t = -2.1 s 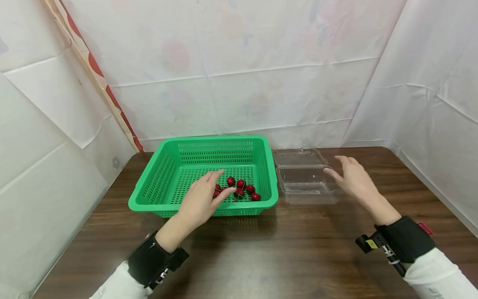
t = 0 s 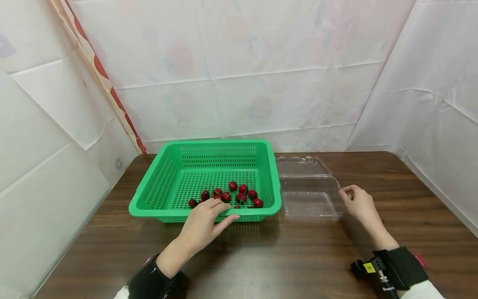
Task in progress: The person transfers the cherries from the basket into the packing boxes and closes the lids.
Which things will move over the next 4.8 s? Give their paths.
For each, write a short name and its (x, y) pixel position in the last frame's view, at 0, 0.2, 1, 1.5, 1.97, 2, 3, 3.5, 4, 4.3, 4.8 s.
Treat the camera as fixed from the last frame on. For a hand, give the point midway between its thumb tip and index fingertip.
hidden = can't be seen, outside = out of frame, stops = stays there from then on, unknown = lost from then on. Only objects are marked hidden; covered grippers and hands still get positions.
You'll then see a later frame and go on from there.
left hand: (229, 216) (229, 216) (229, 216) (230, 217) (221, 205) (220, 203) (210, 192) (209, 195) (204, 196) (203, 190) (197, 192)
right hand: (337, 192) (337, 194) (339, 202) stops

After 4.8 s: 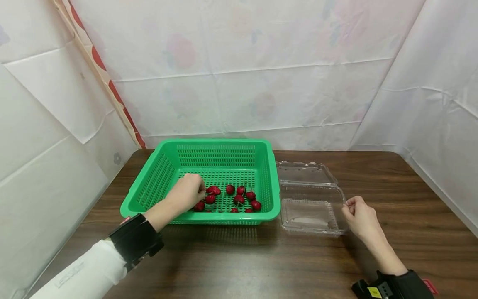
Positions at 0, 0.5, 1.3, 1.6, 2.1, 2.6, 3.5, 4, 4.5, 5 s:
pair of red cherries: (213, 194) (214, 187) (225, 182) (235, 187) (252, 194) (268, 197) (296, 201) (309, 209) (311, 216) (316, 220)
left hand: (192, 194) (195, 191) (204, 191) (214, 196) (230, 204) (247, 207) (276, 210) (291, 217) (293, 223) (297, 226)

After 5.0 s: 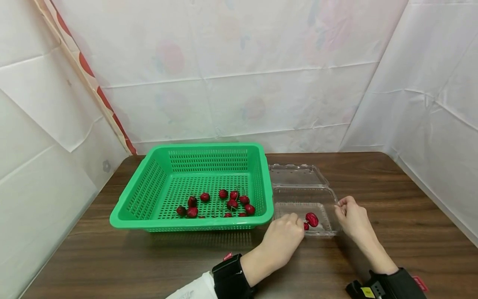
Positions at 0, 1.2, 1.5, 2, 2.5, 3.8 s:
left hand: (291, 228) (294, 229) (294, 227) (298, 227) (294, 214) (240, 196)

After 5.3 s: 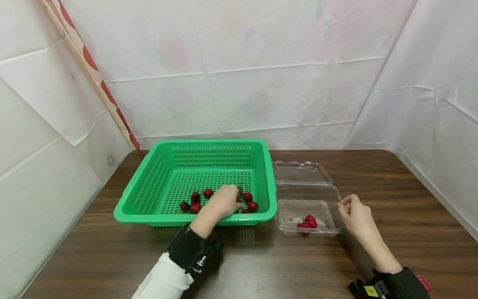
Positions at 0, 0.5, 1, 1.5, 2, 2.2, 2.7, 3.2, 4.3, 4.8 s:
pair of red cherries: (250, 208) (250, 208) (249, 207) (251, 201) (251, 189) (251, 182) (250, 172) (260, 168) (300, 193) (306, 202)
left hand: (233, 207) (233, 209) (227, 201) (228, 197) (234, 191) (234, 188) (233, 181) (242, 182) (282, 204) (289, 213)

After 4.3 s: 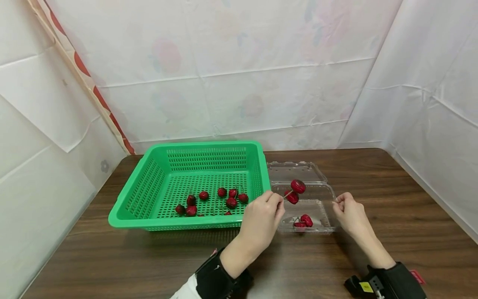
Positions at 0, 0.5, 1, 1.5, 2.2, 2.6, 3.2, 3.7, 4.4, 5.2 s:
pair of red cherries: (295, 192) (301, 201) (300, 208) (297, 208) hidden hidden (292, 218) stops
left hand: (277, 204) (285, 212) (288, 218) (288, 217) (287, 215) (290, 217) (288, 209) (264, 195) (233, 197) (218, 211)

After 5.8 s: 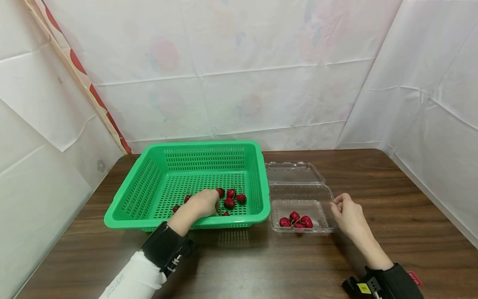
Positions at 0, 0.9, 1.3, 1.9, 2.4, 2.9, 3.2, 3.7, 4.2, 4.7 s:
pair of red cherries: (226, 214) (226, 214) (224, 213) (224, 203) (229, 196) (235, 193) (247, 195) (270, 200) (293, 206) (302, 209)
left hand: (212, 218) (208, 215) (209, 216) (214, 209) (219, 199) (226, 195) (238, 197) (261, 202) (283, 210) (292, 212)

